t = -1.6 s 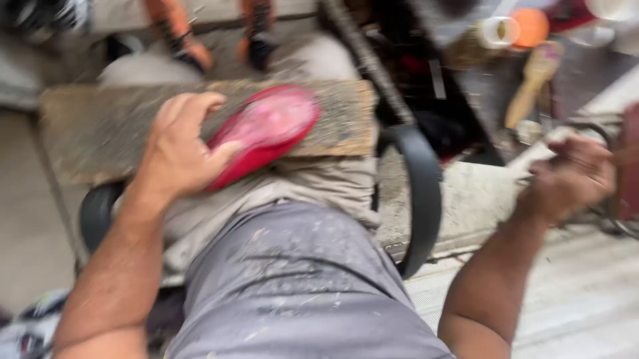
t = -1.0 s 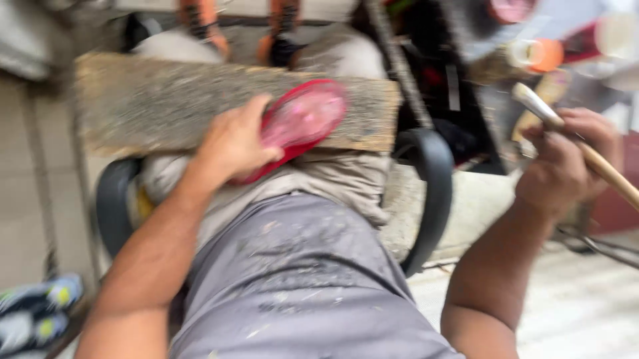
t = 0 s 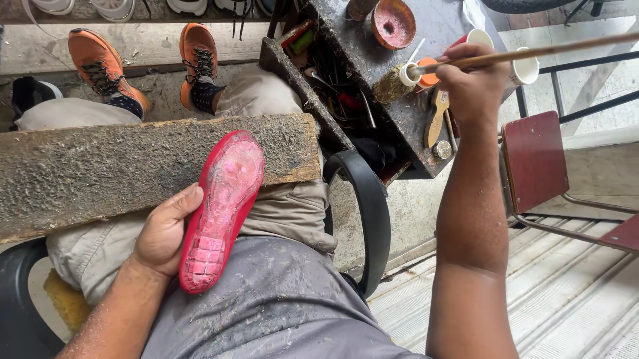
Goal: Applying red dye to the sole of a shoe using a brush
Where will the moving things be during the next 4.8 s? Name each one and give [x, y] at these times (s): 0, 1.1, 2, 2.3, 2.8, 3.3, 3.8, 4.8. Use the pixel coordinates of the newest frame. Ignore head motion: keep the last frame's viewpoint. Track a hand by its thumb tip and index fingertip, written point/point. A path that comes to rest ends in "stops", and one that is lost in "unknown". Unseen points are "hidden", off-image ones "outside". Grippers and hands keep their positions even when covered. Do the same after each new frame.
long wooden-handled brush: [534, 53] [522, 91] [311, 210] [315, 200] [321, 201] [306, 214] [297, 198] [315, 188]
left hand: [200, 193]/[220, 185] [189, 197]/[207, 190] stops
right hand: [442, 68]/[446, 58] [475, 80]/[489, 75] [246, 218]/[247, 212] [242, 212]/[252, 203] [230, 190]/[235, 191] [218, 230]/[223, 225] [229, 220]/[239, 215] [243, 195]/[255, 196]

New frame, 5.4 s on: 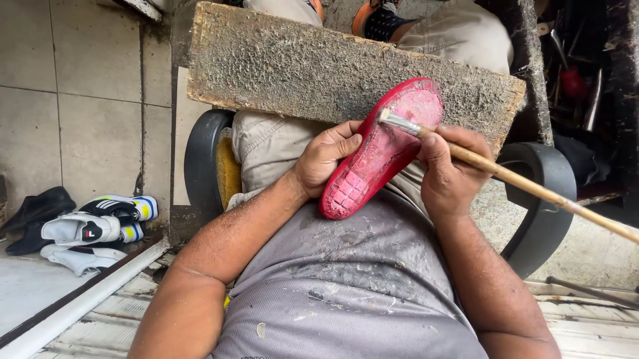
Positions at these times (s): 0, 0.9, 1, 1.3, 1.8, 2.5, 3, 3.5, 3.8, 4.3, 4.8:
long wooden-handled brush: [519, 181] [487, 219] [469, 231] [502, 219] [524, 188] [491, 219] [488, 226] [511, 199] [508, 205] [511, 187] [472, 253]
right hand: [430, 131]/[440, 129] [398, 150]/[407, 156] [400, 147]/[409, 154] [404, 147]/[411, 155] [428, 132]/[434, 143] [389, 186]/[397, 189] [396, 182]/[402, 192] [402, 142]/[410, 151] [401, 161]/[409, 171] [409, 139]/[416, 149] [368, 208]/[372, 220]

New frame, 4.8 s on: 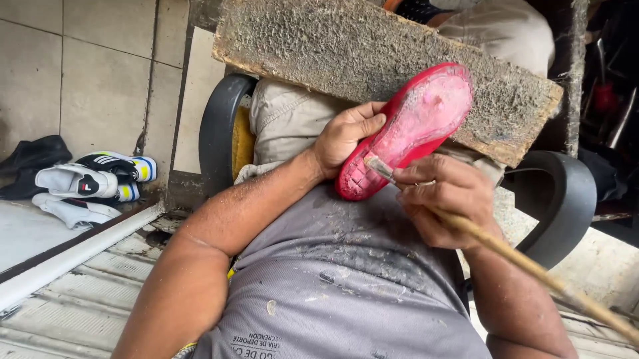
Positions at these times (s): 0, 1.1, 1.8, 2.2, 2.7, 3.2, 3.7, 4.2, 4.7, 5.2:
red shoe: [405, 130] [406, 123] [448, 57] [470, 62] [452, 97] [458, 115] [459, 120] [445, 122] [432, 117] [429, 116]
long wooden-handled brush: [504, 249] [615, 247] [556, 82] [612, 80] [601, 67] [615, 67] [637, 62] [610, 49] [593, 177] [525, 203]
left hand: [384, 116]/[398, 110] [385, 115]/[391, 105] [415, 74]/[428, 43] [421, 106]/[429, 58] [425, 136]/[432, 92] [425, 121]/[438, 61] [435, 114]/[449, 68] [424, 95]/[439, 67] [419, 71]/[428, 54] [416, 75]/[426, 56]
right hand: [397, 192]/[401, 204] [517, 216]/[540, 215] [434, 141]/[461, 100] [442, 144]/[484, 103] [440, 154]/[480, 101] [440, 150]/[478, 105] [440, 150]/[475, 107] [448, 144]/[475, 113] [483, 128]/[501, 122] [441, 122]/[453, 126]

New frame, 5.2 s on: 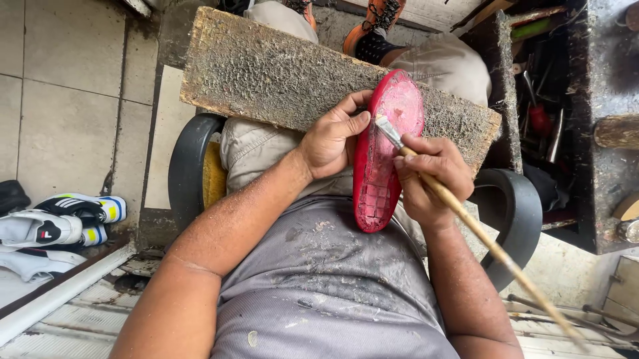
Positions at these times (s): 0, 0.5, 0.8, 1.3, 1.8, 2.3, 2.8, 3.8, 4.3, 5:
red shoe: [386, 150] [385, 150] [389, 147] [402, 151] [403, 156] [406, 158] [404, 160] [349, 211] [347, 195] [403, 151]
long wooden-handled brush: [474, 227] [475, 206] [569, 173] [533, 93] [554, 99] [548, 118] [558, 106] [388, 116] [446, 96] [554, 120]
left hand: [370, 114]/[377, 97] [373, 111]/[378, 95] [376, 115]/[377, 94] [383, 121]/[388, 96] [388, 124]/[389, 102] [384, 146]/[391, 118] [385, 145]/[391, 114] [381, 203]/[396, 166] [371, 179]/[380, 153] [383, 124]/[379, 111]
right hand: [395, 157]/[405, 161] [412, 146]/[423, 149] [478, 161]/[484, 159] [423, 156]/[447, 137] [412, 167]/[447, 140] [421, 168]/[453, 147] [412, 173]/[448, 149] [385, 217]/[411, 193] [422, 168]/[449, 164] [414, 147]/[450, 161]

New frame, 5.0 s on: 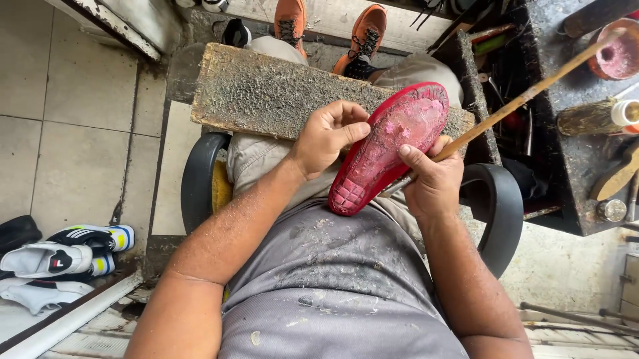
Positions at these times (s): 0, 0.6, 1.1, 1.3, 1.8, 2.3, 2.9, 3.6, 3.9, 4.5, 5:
red shoe: [389, 148] [382, 149] [378, 151] [377, 151] [376, 150] [374, 153] [374, 153] [374, 147] [378, 147] [389, 150] [383, 150]
long wooden-handled brush: [509, 108] [507, 104] [500, 94] [498, 90] [496, 82] [488, 85] [482, 87] [497, 95] outside outside outside
left hand: [370, 125]/[366, 115] [354, 126]/[366, 98] [343, 119]/[339, 91] [347, 122]/[343, 90] [351, 116]/[360, 88] [346, 108]/[335, 81] [350, 112]/[365, 82] [364, 99]/[389, 112] [368, 104]/[389, 118] [385, 106]/[401, 119] [374, 105]/[393, 121]
right hand: [398, 143]/[431, 152] [387, 156]/[426, 160] [383, 158]/[421, 161] [385, 153]/[423, 156] [384, 155]/[420, 159] [383, 155]/[419, 159] [382, 155]/[420, 161] [446, 142]/[430, 153] outside/[627, 184] outside outside

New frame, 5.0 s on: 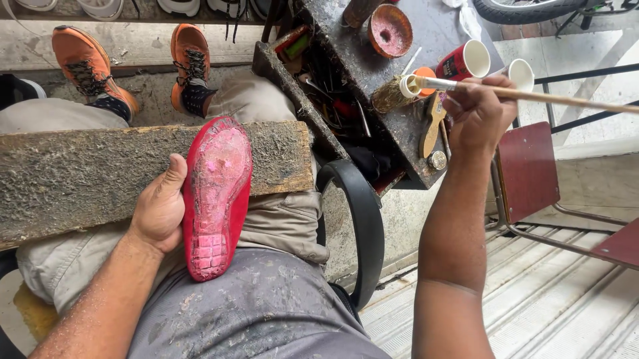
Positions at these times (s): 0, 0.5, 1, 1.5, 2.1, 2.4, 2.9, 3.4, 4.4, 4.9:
long wooden-handled brush: [529, 96] [418, 133] [327, 167] [331, 181] [332, 201] [332, 179] [325, 142] [309, 151] [304, 136] [308, 135]
left hand: [179, 157]/[217, 161] [194, 154]/[213, 150] [192, 154]/[213, 158] [195, 156]/[215, 159] stops
right hand: [469, 91]/[487, 83] [442, 119]/[425, 116] [249, 169]/[263, 161] [243, 165]/[255, 164] [229, 172]/[241, 173] [239, 181]/[251, 181] [260, 144]/[269, 140] [238, 167]/[251, 162] [230, 168]/[244, 173] [237, 150]/[249, 147]

